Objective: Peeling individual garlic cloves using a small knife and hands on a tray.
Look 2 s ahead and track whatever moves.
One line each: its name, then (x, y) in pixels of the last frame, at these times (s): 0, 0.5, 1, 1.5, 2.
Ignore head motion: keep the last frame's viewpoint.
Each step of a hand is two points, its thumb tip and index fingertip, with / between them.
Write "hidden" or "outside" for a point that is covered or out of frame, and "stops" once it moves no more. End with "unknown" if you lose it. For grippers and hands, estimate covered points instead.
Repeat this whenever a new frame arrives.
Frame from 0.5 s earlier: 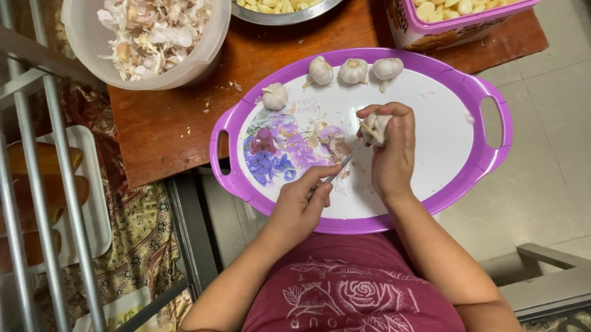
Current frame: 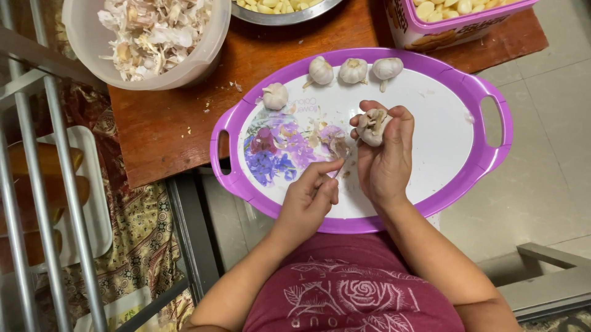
left hand: (332, 180)/(343, 164) (326, 182)/(340, 165) (318, 183)/(336, 167) stops
right hand: (398, 122)/(391, 113) (402, 118)/(395, 105) (397, 122)/(390, 104) (382, 128)/(383, 106) (396, 111)/(374, 114)

